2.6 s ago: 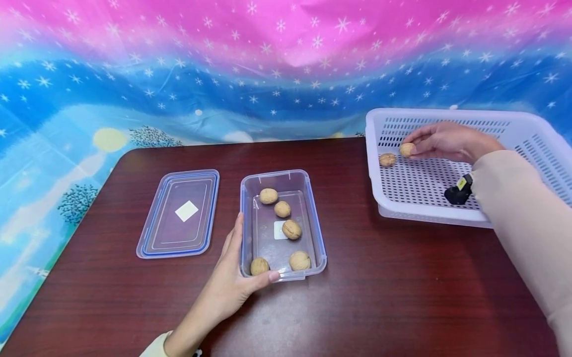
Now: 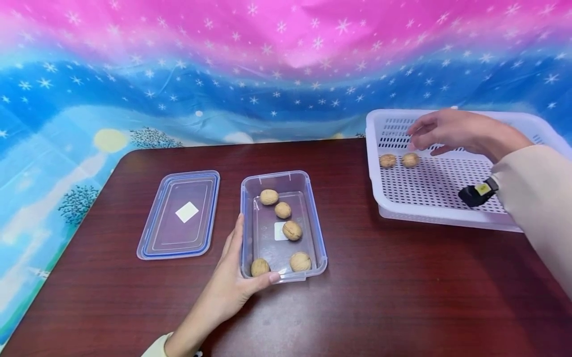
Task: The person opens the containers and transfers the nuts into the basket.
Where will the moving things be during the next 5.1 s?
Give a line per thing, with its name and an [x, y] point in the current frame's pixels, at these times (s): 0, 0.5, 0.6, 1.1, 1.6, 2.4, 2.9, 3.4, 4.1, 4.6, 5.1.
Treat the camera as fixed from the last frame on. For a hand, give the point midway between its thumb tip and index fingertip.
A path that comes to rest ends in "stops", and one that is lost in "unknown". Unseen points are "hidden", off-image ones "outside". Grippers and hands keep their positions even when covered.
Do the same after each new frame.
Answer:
right hand: [414, 139] [404, 141] [401, 144] [379, 158] [362, 172] [327, 182] [303, 183] [284, 188] [276, 194] [271, 196] [267, 196]

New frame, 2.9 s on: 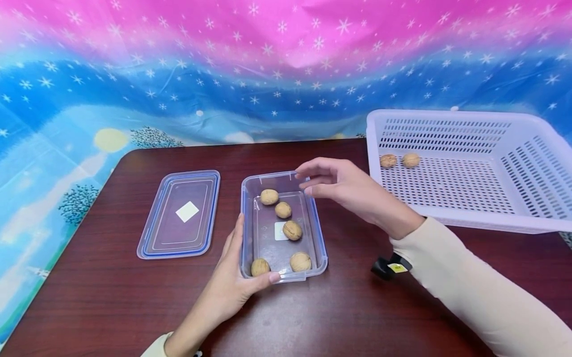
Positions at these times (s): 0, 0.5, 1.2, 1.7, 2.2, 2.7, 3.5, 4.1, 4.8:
tan walnut: [269, 196] [269, 196] [269, 196] [265, 198] [260, 199] [260, 198] [260, 200] [259, 196] [258, 201]
right hand: [303, 183] [284, 188] [276, 194] [271, 195] [267, 196] [267, 196] [266, 198] [262, 197] [261, 201]

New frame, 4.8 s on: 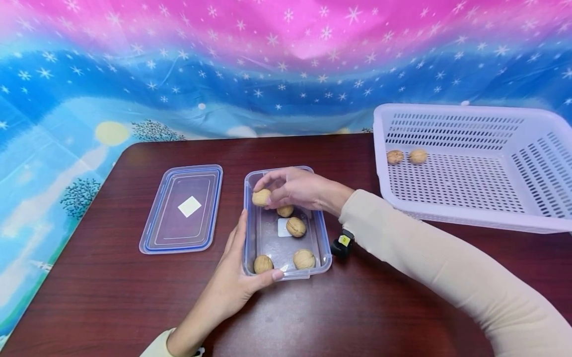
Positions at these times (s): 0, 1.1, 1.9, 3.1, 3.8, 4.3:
tan walnut: [261, 197] [265, 200] [277, 198] [389, 124] [406, 140] [400, 162]
right hand: [263, 198] [264, 200] [278, 196] [393, 120] [409, 138] [401, 162]

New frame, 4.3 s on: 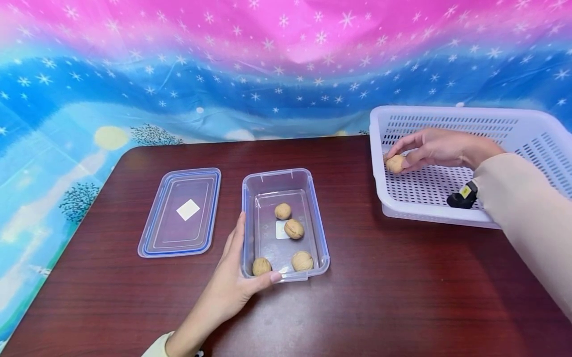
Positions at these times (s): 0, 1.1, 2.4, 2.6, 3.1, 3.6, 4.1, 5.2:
right hand: [397, 163] [395, 173] [411, 142] [408, 140] [397, 157] [365, 183] [327, 207] [275, 242]

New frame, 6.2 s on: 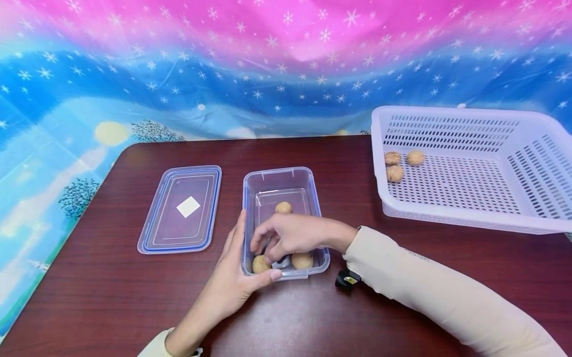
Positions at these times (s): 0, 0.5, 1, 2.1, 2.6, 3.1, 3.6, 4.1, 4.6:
tan walnut: [261, 264] [260, 265] [262, 264] [266, 256] [298, 229] [358, 187] [407, 161] [420, 167] [417, 179]
right hand: [263, 260] [265, 265] [264, 268] [266, 261] [297, 233] [358, 186] [409, 161] [423, 167] [418, 178]

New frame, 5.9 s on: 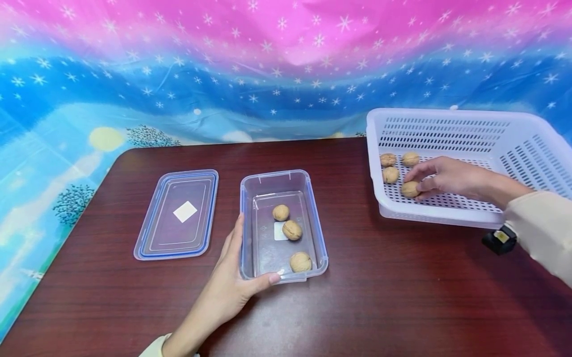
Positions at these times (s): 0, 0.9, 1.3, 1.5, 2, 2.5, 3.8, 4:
right hand: [415, 186] [427, 181] [429, 175] [431, 173] [433, 170] [416, 174] [308, 202] [294, 205]

